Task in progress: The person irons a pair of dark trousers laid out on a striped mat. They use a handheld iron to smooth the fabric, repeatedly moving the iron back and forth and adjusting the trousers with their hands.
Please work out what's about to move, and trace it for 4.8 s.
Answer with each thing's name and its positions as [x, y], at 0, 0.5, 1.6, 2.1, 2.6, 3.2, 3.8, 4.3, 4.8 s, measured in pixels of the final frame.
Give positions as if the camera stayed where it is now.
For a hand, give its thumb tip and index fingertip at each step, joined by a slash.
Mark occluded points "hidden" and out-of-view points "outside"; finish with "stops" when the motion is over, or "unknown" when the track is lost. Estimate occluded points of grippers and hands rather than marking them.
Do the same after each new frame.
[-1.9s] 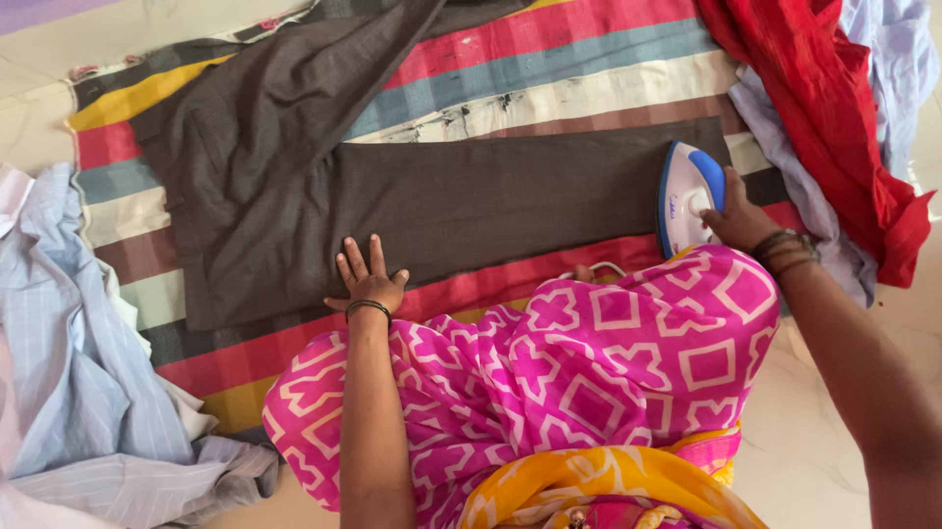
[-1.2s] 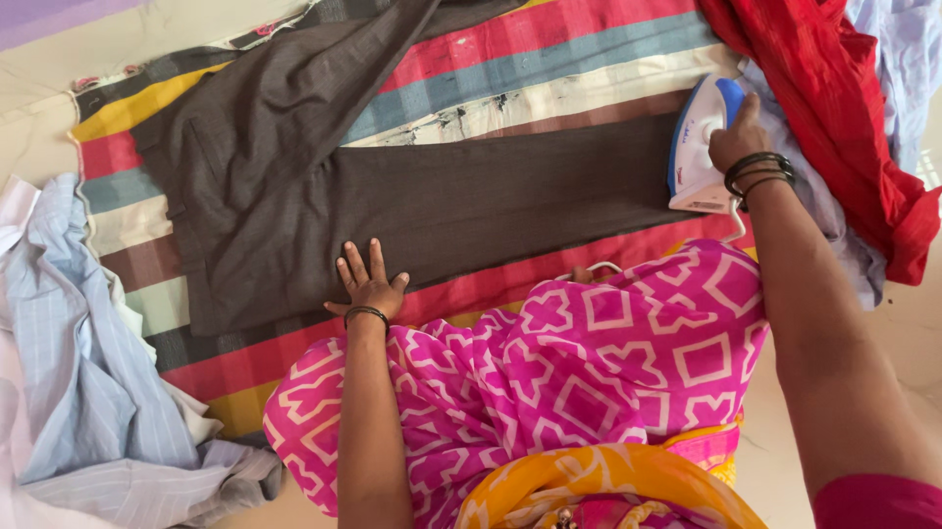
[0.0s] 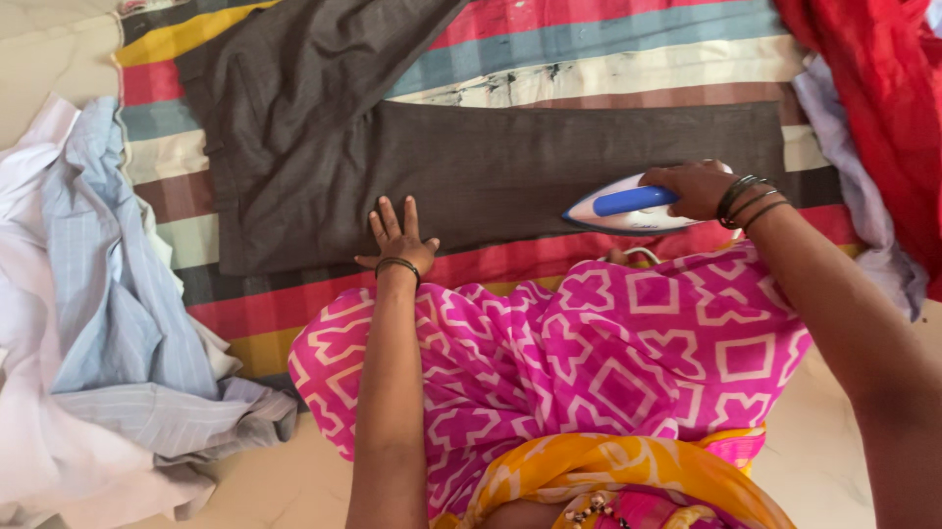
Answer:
blue and white iron: [630, 206] [513, 212] [611, 172] [752, 167] [786, 172] [519, 185] [406, 148] [364, 176] [346, 184]
dark trousers: [417, 148] [417, 148] [417, 148] [417, 148] [417, 148] [417, 148] [417, 148] [417, 148] [451, 129]
left hand: [436, 243]/[407, 199] [334, 252]/[302, 220] [337, 250]/[302, 215] [336, 252]/[300, 217] [337, 253]/[298, 216] [328, 252]/[291, 215] [322, 241]/[274, 209] [316, 236]/[273, 208] [229, 176]/[218, 176]
right hand: [668, 211]/[645, 190] [536, 217]/[513, 196] [626, 175]/[629, 139] [765, 172]/[811, 141] [782, 170]/[844, 151] [533, 187]/[529, 152] [400, 144]/[417, 113] [364, 171]/[379, 143] [350, 180]/[365, 157]

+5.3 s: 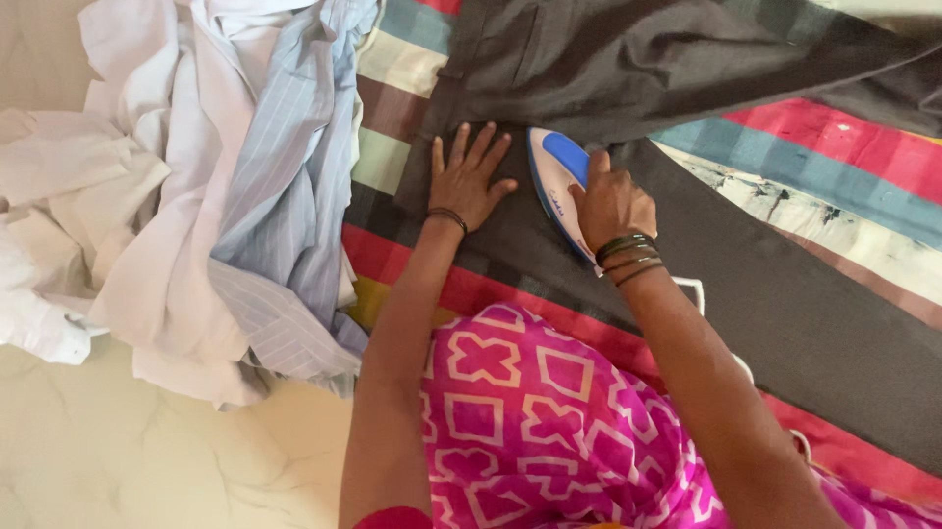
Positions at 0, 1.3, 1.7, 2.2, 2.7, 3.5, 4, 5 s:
blue and white iron: [564, 188] [501, 209] [570, 278] [446, 220] [440, 190] [583, 289] [490, 185] [565, 263]
dark trousers: [662, 194] [638, 192] [638, 205] [640, 202] [629, 198] [642, 214] stops
left hand: [515, 184]/[506, 134] [409, 151]/[407, 110] [397, 186]/[367, 175] [390, 195]/[386, 192] [384, 193]/[380, 190] [425, 189]/[389, 157] [483, 220]/[435, 168] [484, 177]/[464, 131]
right hand: [571, 187]/[599, 166] [510, 211]/[525, 186] [587, 291]/[597, 259] [456, 224]/[472, 202] [443, 194]/[460, 166] [591, 291]/[611, 260] [492, 181]/[525, 167] [569, 266]/[596, 244]

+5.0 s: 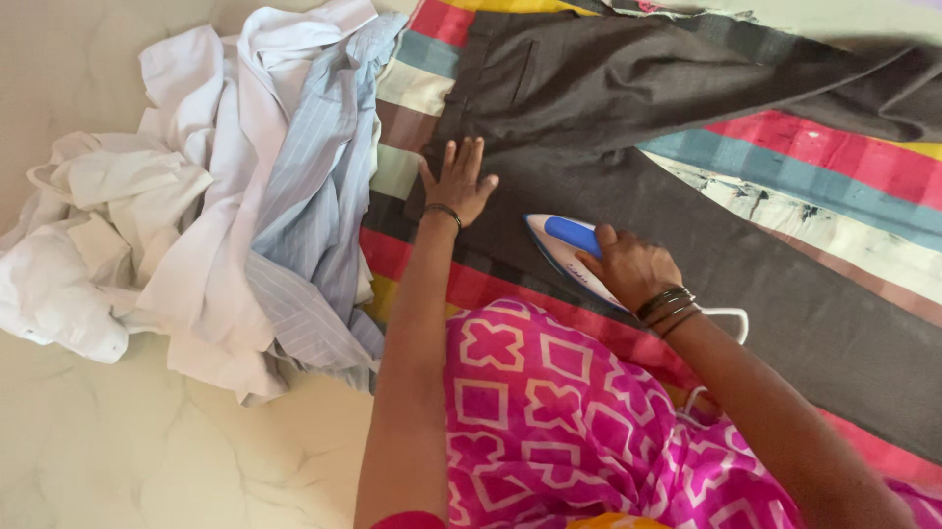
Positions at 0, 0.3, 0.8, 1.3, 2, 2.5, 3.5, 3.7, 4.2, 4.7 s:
blue and white iron: [577, 253] [535, 216] [496, 149] [511, 233] [559, 257] [521, 186] [641, 206] [640, 203] [770, 311] [837, 349]
left hand: [498, 178]/[479, 137] [460, 135]/[464, 125] [419, 108]/[441, 97] [406, 111]/[446, 103] [477, 140]/[461, 111] [482, 197]/[463, 159] [479, 194]/[459, 158] [477, 193]/[459, 157] [490, 196]/[467, 160] [599, 286]/[586, 217]
right hand: [580, 254]/[606, 233] [540, 219]/[570, 210] [493, 151]/[518, 137] [510, 242]/[532, 220] [561, 265]/[593, 258] [521, 188]/[550, 182] [645, 191]/[671, 190] [645, 195]/[670, 176] [782, 302]/[833, 276] [860, 345]/[917, 325]

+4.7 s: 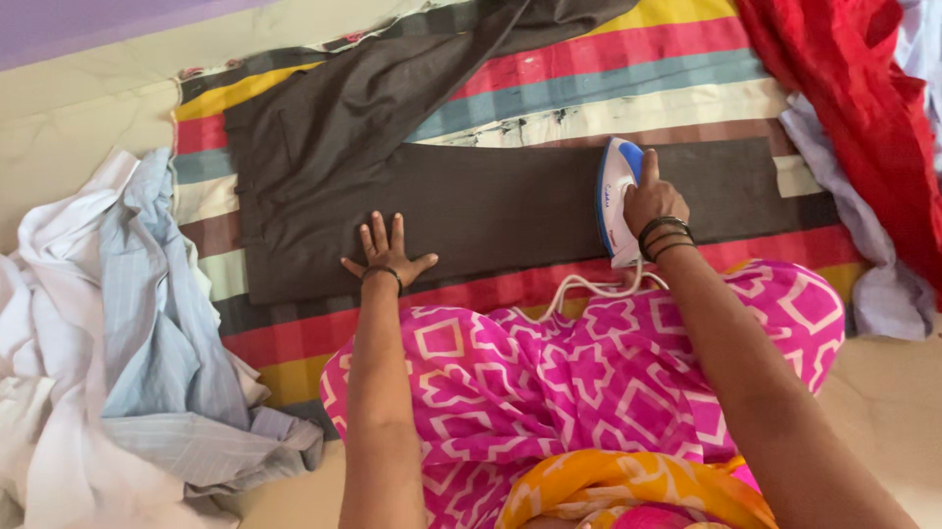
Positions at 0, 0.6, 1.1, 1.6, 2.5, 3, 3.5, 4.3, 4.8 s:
blue and white iron: [621, 200] [716, 194] [764, 182] [784, 234] [780, 199] [759, 228] [743, 173] [746, 184] [759, 216]
right hand: [630, 187]/[652, 150] [734, 178]/[764, 154] [780, 169]/[825, 138] [797, 241]/[847, 211] [788, 193]/[830, 160] [769, 234]/[796, 196] [748, 161]/[789, 127] [755, 172]/[783, 138] [768, 221]/[796, 189]

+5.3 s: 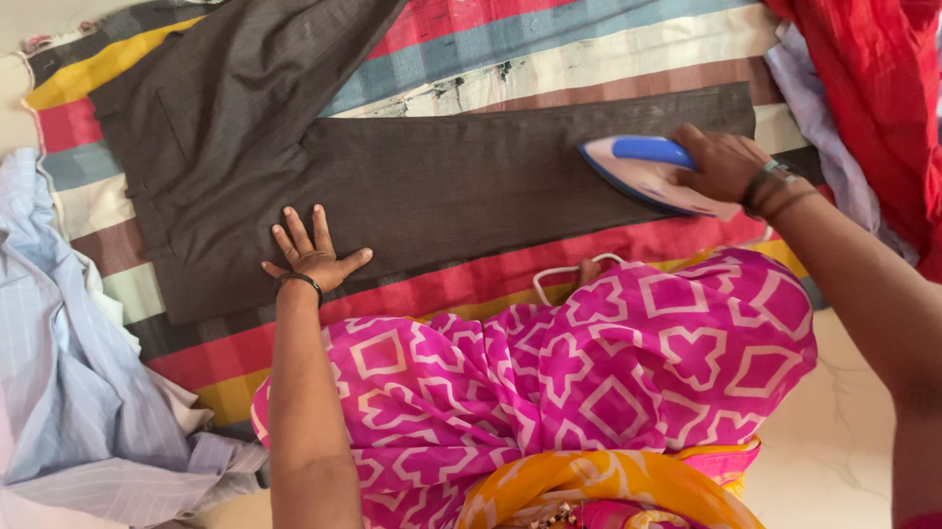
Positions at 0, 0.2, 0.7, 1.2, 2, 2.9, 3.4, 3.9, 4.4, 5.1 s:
blue and white iron: [651, 170] [615, 146] [642, 195] [554, 216] [407, 249] [325, 264] [227, 282] [365, 245] [538, 178] [379, 165]
left hand: [373, 252]/[318, 208] [372, 253]/[315, 208] [370, 255]/[315, 206] [369, 263]/[308, 205] [273, 287]/[231, 246] [185, 295]/[142, 304] [165, 303]/[152, 313] [161, 310]/[147, 322] [167, 313]/[132, 322] [278, 283]/[194, 256]
right hand: [674, 175]/[679, 140] [630, 147]/[635, 110] [680, 206]/[658, 178] [582, 232]/[559, 209] [431, 263]/[402, 232] [345, 278]/[323, 252] [235, 292]/[218, 267] [373, 253]/[372, 216] [537, 173]/[564, 146] [375, 158]/[396, 136]

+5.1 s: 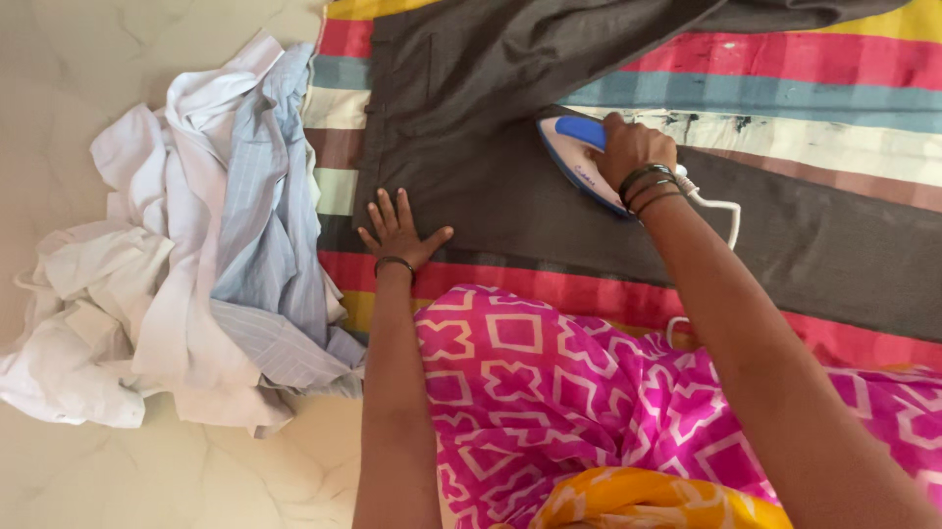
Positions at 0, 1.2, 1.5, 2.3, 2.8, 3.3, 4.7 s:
blue and white iron: [586, 157] [469, 163] [456, 161] [725, 196] [864, 220] outside outside
left hand: [454, 234]/[398, 190] [468, 221]/[391, 174] [458, 211]/[390, 168] [453, 221]/[391, 178] [455, 219]/[392, 178] [455, 220]/[393, 179] [675, 334]/[675, 261]
right hand: [586, 149]/[613, 135] [464, 163]/[480, 143] [455, 160]/[472, 135] [731, 183]/[776, 174] [870, 206]/[927, 210] outside outside

